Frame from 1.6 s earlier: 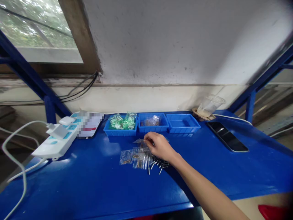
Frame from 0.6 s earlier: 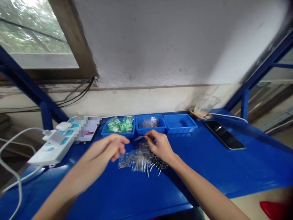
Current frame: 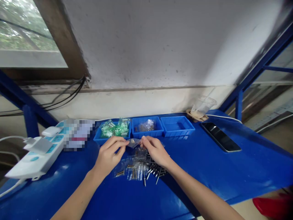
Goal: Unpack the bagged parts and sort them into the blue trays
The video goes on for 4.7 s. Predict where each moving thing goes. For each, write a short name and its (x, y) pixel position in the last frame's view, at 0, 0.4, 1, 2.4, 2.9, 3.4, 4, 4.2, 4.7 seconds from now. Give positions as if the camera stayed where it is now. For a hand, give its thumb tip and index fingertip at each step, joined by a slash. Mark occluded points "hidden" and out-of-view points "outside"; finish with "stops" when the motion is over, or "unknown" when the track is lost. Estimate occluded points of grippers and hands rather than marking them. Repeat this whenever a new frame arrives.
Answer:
small clear bag of screws: (134, 143) (156, 124) hidden hidden hidden hidden hidden hidden hidden
small clear bag of screws: (120, 170) (120, 170) (121, 163) (125, 154) (126, 149) (156, 124) hidden hidden hidden
small clear bag of screws: hidden hidden hidden hidden hidden hidden (127, 162) (128, 150) (134, 147)
left hand: (125, 145)/(129, 145) (124, 163)/(128, 151) (121, 165)/(117, 164) (122, 144)/(125, 152) (121, 147)/(121, 150) (137, 157)/(135, 150) (125, 156)/(125, 158) (122, 147)/(123, 150) (130, 152)/(133, 151)
right hand: (141, 138)/(140, 149) (161, 127)/(160, 127) (139, 145)/(137, 146) (132, 156)/(129, 157) (130, 153)/(130, 154) (157, 129)/(153, 121) (139, 145)/(137, 141) (134, 147)/(134, 151) (137, 143)/(136, 146)

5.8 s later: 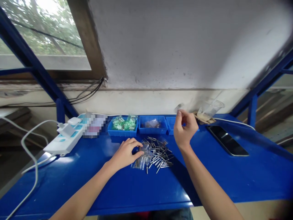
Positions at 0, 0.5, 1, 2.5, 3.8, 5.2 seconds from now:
small clear bag of screws: (142, 155) (140, 138) (168, 120) hidden hidden hidden
small clear bag of screws: (136, 163) (136, 163) (136, 163) (160, 122) hidden hidden
small clear bag of screws: hidden hidden hidden (144, 145) (142, 144) (140, 138)
left hand: (142, 152)/(142, 149) (133, 139)/(133, 142) (140, 160)/(138, 151) (141, 147)/(142, 137) (138, 146)/(139, 145) (135, 139)/(136, 139)
right hand: (176, 116)/(174, 114) (147, 133)/(147, 146) (174, 118)/(173, 122) (166, 124)/(166, 124) (158, 130)/(157, 126) (145, 138)/(145, 140)

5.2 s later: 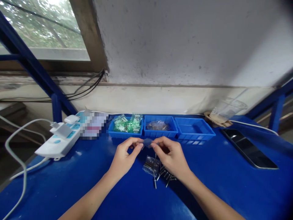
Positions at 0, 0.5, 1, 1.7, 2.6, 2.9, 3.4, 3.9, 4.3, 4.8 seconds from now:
small clear bag of screws: (151, 166) (151, 166) (151, 166) (151, 163) (146, 145) (146, 144) (151, 141) hidden hidden hidden
small clear bag of screws: hidden hidden hidden hidden hidden (147, 155) (147, 155) (147, 154) (146, 154) (146, 143)
silver rivet: hidden (151, 145) (148, 148) (190, 125) (185, 130) (185, 130) hidden hidden hidden hidden
left hand: (141, 144)/(142, 143) (144, 147)/(147, 148) (142, 145)/(144, 142) (146, 155)/(146, 159) (138, 140)/(145, 149) (141, 143)/(141, 149) (141, 143)/(142, 145) (144, 151)/(143, 150) (143, 151)/(143, 150) (139, 146)/(141, 149)
right hand: (154, 143)/(154, 146) (157, 139)/(155, 131) (152, 150)/(148, 147) (196, 120)/(199, 122) (153, 150)/(148, 150) (153, 150)/(147, 149) (160, 138)/(160, 141) (190, 141)/(192, 139) (193, 139)/(191, 139) (154, 137)/(154, 146)

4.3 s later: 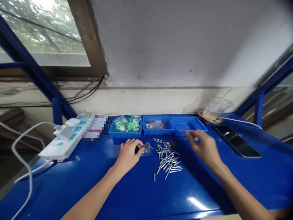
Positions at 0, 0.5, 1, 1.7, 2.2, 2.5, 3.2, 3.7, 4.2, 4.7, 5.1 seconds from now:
small clear bag of screws: (146, 150) (146, 139) (145, 140) (149, 142) (144, 139) (148, 144) (162, 123) hidden hidden hidden hidden
pile of silver rivets: (167, 159) (167, 159) (167, 159) (167, 159) (167, 159) (167, 159) (171, 157) (169, 158) (156, 149) (157, 149) (157, 154)
left hand: (143, 147)/(143, 147) (140, 142)/(142, 144) (139, 138)/(144, 145) (143, 146)/(148, 147) (141, 140)/(141, 141) (140, 143)/(145, 145) (168, 160)/(163, 143) (171, 163)/(171, 148) (154, 153)/(157, 148) (154, 154)/(156, 143) (157, 158)/(158, 147)
right hand: (187, 134)/(186, 134) (152, 133)/(152, 142) (152, 146)/(147, 142) (153, 136)/(152, 149) (151, 147)/(145, 144) (151, 138)/(151, 149) (169, 125)/(167, 123) (167, 178)/(162, 140) (152, 154)/(147, 136) (157, 144)/(155, 147) (157, 148)/(158, 145)

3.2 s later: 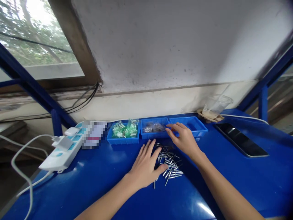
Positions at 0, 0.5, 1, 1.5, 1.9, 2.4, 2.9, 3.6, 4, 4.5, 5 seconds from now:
small clear bag of screws: hidden hidden hidden hidden hidden (157, 148) (159, 150) (147, 150) (149, 150) (151, 148) (149, 148)
pile of silver rivets: (168, 164) (166, 165) (151, 157) (152, 157) (153, 162) (155, 164) (149, 165) stops
left hand: (167, 166)/(163, 147) (170, 169)/(170, 153) (152, 159)/(155, 153) (153, 160)/(154, 148) (156, 164)/(157, 152) (156, 167)/(158, 154) (155, 164)/(157, 155) (144, 144)/(147, 153) (146, 154)/(154, 154) (148, 153)/(153, 150) (144, 148)/(146, 147)
right hand: (167, 129)/(165, 126) (167, 184)/(161, 144) (150, 160)/(145, 141) (156, 149)/(154, 152) (156, 152)/(158, 149) (160, 146)/(159, 148) (162, 144)/(162, 146) (152, 157)/(149, 159) (152, 146)/(154, 157) (158, 149)/(154, 148) (152, 151)/(151, 147)

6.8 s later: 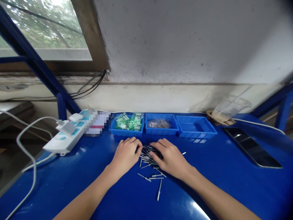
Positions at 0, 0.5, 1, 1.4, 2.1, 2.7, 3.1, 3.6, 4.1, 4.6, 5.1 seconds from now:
silver rivet: hidden (149, 146) (149, 146) (194, 117) (198, 128) stops
silver rivet: hidden hidden hidden hidden hidden (150, 148) (148, 148) (172, 135) (192, 125) stops
left hand: (139, 145)/(140, 148) (146, 144)/(145, 151) (146, 143)/(144, 150) (133, 148)/(134, 148) (144, 145)/(143, 152) (146, 148)/(146, 152) (142, 143)/(141, 150) (137, 147)/(137, 150) (136, 149)/(135, 152) (139, 149)/(140, 154) (147, 150)/(145, 155)
right hand: (152, 152)/(149, 145) (155, 148)/(153, 149) (153, 149)/(152, 150) (198, 120)/(199, 118) (153, 151)/(151, 150) (157, 148)/(157, 154) (157, 149)/(154, 149) (181, 127)/(184, 123) (158, 145)/(156, 139) (151, 155)/(148, 149) (155, 152)/(153, 151)

